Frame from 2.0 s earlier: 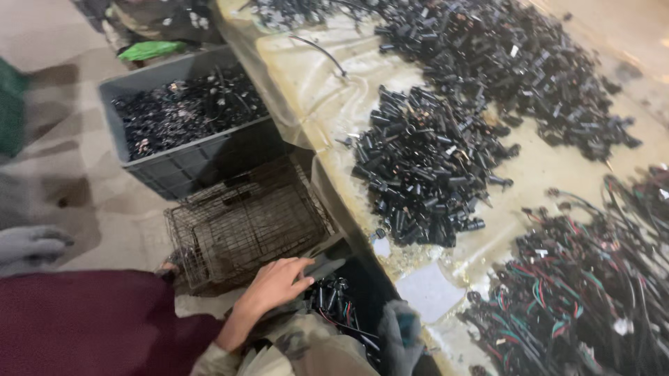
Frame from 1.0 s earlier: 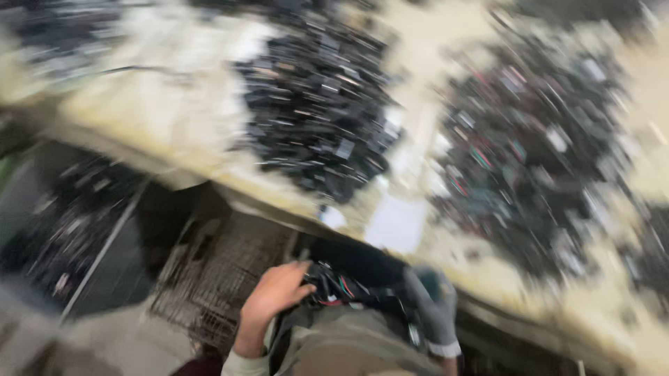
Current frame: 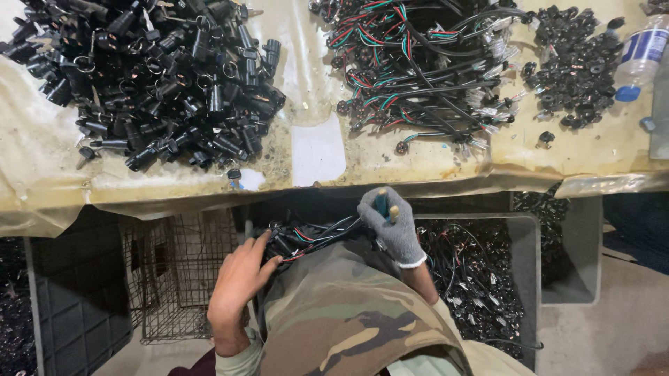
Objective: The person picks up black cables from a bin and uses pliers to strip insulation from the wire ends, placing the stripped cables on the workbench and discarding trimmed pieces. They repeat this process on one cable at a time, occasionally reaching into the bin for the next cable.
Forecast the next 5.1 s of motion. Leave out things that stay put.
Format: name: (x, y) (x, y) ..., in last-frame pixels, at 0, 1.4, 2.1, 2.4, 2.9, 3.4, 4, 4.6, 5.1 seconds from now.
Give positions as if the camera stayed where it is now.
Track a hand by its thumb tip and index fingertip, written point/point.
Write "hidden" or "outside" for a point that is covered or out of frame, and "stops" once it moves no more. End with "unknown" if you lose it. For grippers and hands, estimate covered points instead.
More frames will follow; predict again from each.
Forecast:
blue and yellow pliers: (385, 206) (315, 101) (333, 79) (412, 94) (316, 153) (339, 189) (403, 197) (391, 204) (423, 171)
black ignition lock barrel: hidden hidden (282, 46) (290, 134) (296, 174) (324, 209) (344, 228) (329, 240) (342, 209)
black cable with connector: hidden hidden hidden (312, 26) (271, 124) (290, 149) (299, 168) (287, 174) (306, 149)
left hand: (278, 259)/(266, 231) outside (299, 47)/(298, 42) (314, 143)/(311, 133) (315, 183)/(313, 164) (340, 223)/(340, 206) (355, 226)/(354, 209) (350, 245)/(333, 220) (350, 218)/(345, 196)
right hand: (360, 209)/(365, 207) (306, 105)/(316, 90) (321, 84)/(330, 72) (344, 88)/(355, 76) (295, 150)/(298, 136) (328, 205)/(319, 187) (368, 223)/(366, 218) (349, 241)/(347, 235) (398, 206)/(389, 206)

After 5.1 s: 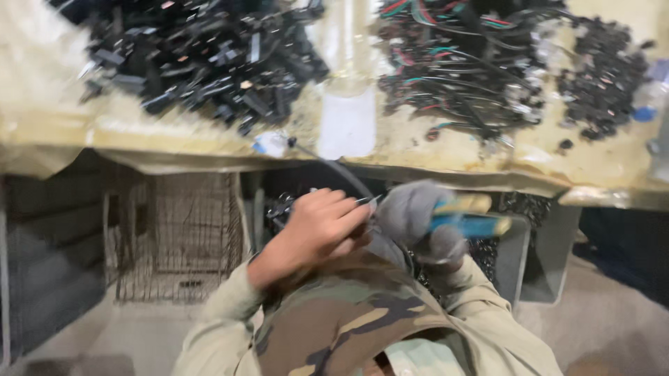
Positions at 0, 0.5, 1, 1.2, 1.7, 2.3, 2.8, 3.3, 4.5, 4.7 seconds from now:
blue and yellow pliers: (455, 215) (455, 56) (356, 127) (359, 129) (355, 128) (349, 126) (388, 144) (336, 199) (482, 103) (336, 128)
black ignition lock barrel: (359, 228) (293, 224) hidden hidden hidden hidden hidden hidden hidden hidden
black cable with connector: (334, 167) (353, 201) hidden hidden hidden hidden hidden hidden hidden hidden
black ignition lock barrel: hidden hidden outside (295, 18) (294, 157) (331, 219) (330, 189) (306, 201) hidden hidden
black cable with connector: hidden hidden (434, 133) (432, 134) (438, 137) (422, 168) (393, 200) (355, 241) hidden hidden
left hand: (364, 238)/(363, 216) (301, 239)/(319, 208) outside (307, 31)/(301, 2) (297, 162)/(300, 148) (329, 205)/(341, 209) (349, 201)/(352, 187) (326, 211)/(321, 197) (286, 75)/(305, 54) (304, 51)/(301, 33)
right hand: (427, 246)/(414, 241) (441, 61)/(447, 44) (338, 139)/(358, 120) (347, 135)/(361, 121) (352, 129)/(361, 119) (341, 134)/(354, 116) (368, 142)/(376, 127) (327, 192)/(329, 189) (436, 92)/(433, 83) (333, 134)/(339, 122)

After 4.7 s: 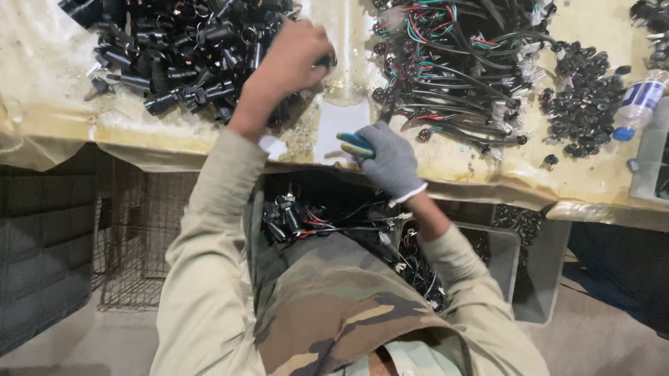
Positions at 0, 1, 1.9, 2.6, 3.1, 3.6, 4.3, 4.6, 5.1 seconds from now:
blue and yellow pliers: (356, 146) (413, 200) (527, 106) (437, 91) (376, 119) (366, 143) (410, 207) (367, 198) (372, 213)
black ignition lock barrel: (324, 60) (345, 210) hidden hidden hidden hidden hidden hidden hidden
black cable with connector: (394, 84) (349, 145) (358, 211) hidden hidden hidden hidden hidden hidden
black ignition lock barrel: hidden hidden hidden (294, 89) (284, 176) (321, 175) (333, 205) (325, 199) (328, 220)
black cable with connector: hidden hidden hidden hidden hidden (424, 73) (368, 121) (342, 142) (343, 156)
left hand: (327, 73)/(326, 57) (359, 219)/(359, 202) (315, 224)/(331, 204) (316, 99)/(301, 80) (306, 182)/(294, 162) (311, 176)/(327, 173) (348, 220)/(344, 206) (342, 222)/(341, 202) (348, 230)/(342, 216)
right hand: (353, 152)/(359, 141) (364, 191)/(380, 203) (508, 84)/(497, 94) (414, 97)/(424, 88) (371, 116)/(384, 105) (374, 138)/(383, 126) (372, 201)/(373, 188) (350, 197)/(353, 187) (348, 224)/(354, 207)

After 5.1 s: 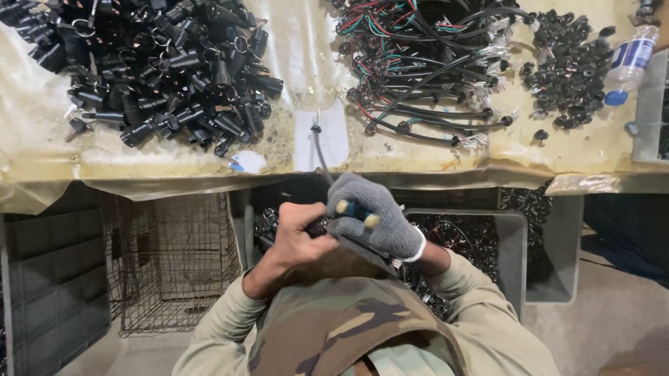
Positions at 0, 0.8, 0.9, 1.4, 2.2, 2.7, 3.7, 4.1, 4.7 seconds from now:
blue and yellow pliers: (355, 213) (331, 205) (349, 211) (396, 257) (529, 115) (331, 145) (343, 198) (414, 258) (389, 129)
black ignition lock barrel: (318, 226) (306, 226) (312, 220) (335, 244) hidden hidden hidden hidden hidden
black cable with connector: (321, 159) (305, 158) (313, 156) (338, 173) hidden hidden hidden hidden hidden
black ignition lock barrel: hidden hidden hidden hidden hidden (246, 66) (316, 211) (345, 260) hidden
black cable with connector: hidden hidden hidden hidden hidden (357, 72) (324, 140) (345, 186) (347, 232)
left hand: (339, 233)/(331, 219) (327, 233)/(312, 220) (329, 230)/(323, 214) (353, 256)/(343, 238) (288, 140)/(290, 111) (268, 73)/(253, 59) (336, 214)/(333, 203) (369, 263)/(363, 246) (306, 238)/(316, 219)
right hand: (332, 228)/(337, 209) (315, 219)/(324, 202) (324, 222)/(340, 207) (365, 263)/(370, 260) (539, 93)/(539, 78) (323, 160)/(335, 136) (325, 203)/(336, 191) (386, 273)/(385, 270) (379, 138)/(382, 119)

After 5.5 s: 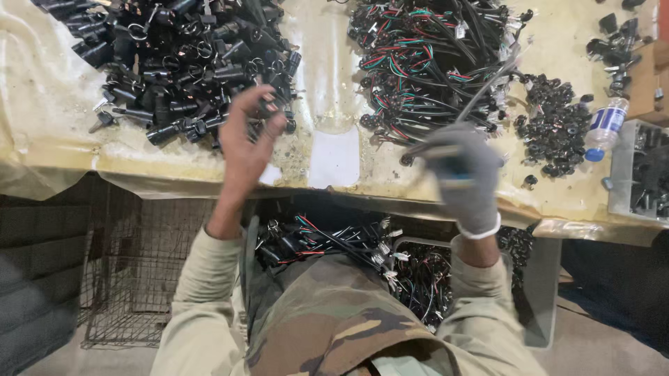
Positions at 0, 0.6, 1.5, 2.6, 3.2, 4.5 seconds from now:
blue and yellow pliers: (447, 167) (350, 164) (358, 239) (348, 192) (370, 242) (459, 187)
black ignition lock barrel: (264, 108) (279, 203) (328, 248) (319, 221) (342, 262) (337, 275)
black cable with connector: (479, 96) (368, 105) (319, 197) (297, 196) (365, 280) (366, 265)
left hand: (285, 116)/(272, 90) (277, 202)/(289, 195) (348, 267)/(346, 248) (337, 239)/(325, 222) (351, 268)/(339, 256) (339, 293)/(353, 283)
right hand: (420, 155)/(420, 147) (346, 179)/(356, 157) (346, 254)/(347, 233) (321, 223)/(330, 198) (344, 251)/(341, 239) (422, 185)/(419, 199)

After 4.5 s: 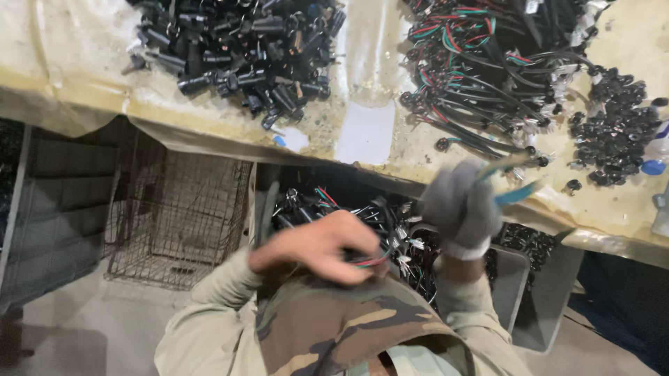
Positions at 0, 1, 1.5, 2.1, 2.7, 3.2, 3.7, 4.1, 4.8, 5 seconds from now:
blue and yellow pliers: (502, 183) (378, 142) (448, 221) (461, 245) (476, 204) (420, 145) (413, 156) (397, 235) (460, 242) (452, 236)
black ignition lock barrel: hidden (255, 102) (361, 203) (362, 231) (320, 250) hidden hidden hidden hidden hidden
black cable with connector: hidden (454, 100) (424, 106) (363, 170) (360, 265) hidden hidden hidden hidden hidden
black ignition lock barrel: hidden hidden hidden hidden hidden (288, 64) (356, 163) (360, 227) (373, 250) (373, 238)
black cable with connector: hidden (484, 162) (484, 162) (484, 162) (484, 162) (489, 156) (484, 147) (362, 180) (368, 180) (367, 169)
left hand: (353, 272)/(368, 264) (289, 105)/(266, 84) (373, 221)/(369, 204) (373, 243)/(373, 226) (333, 266)/(348, 257) (315, 100)/(307, 79) (357, 159)/(366, 144) (371, 246)/(372, 232) (391, 263)/(390, 245) (382, 255)/(381, 241)
right hand: (460, 175)/(454, 189) (384, 153)/(383, 130) (389, 210)/(396, 195) (394, 241)/(397, 233) (468, 166)/(470, 173) (407, 149)/(421, 144) (405, 159)/(416, 144) (386, 241)/(383, 223) (450, 260)/(425, 263) (438, 230)/(430, 236)

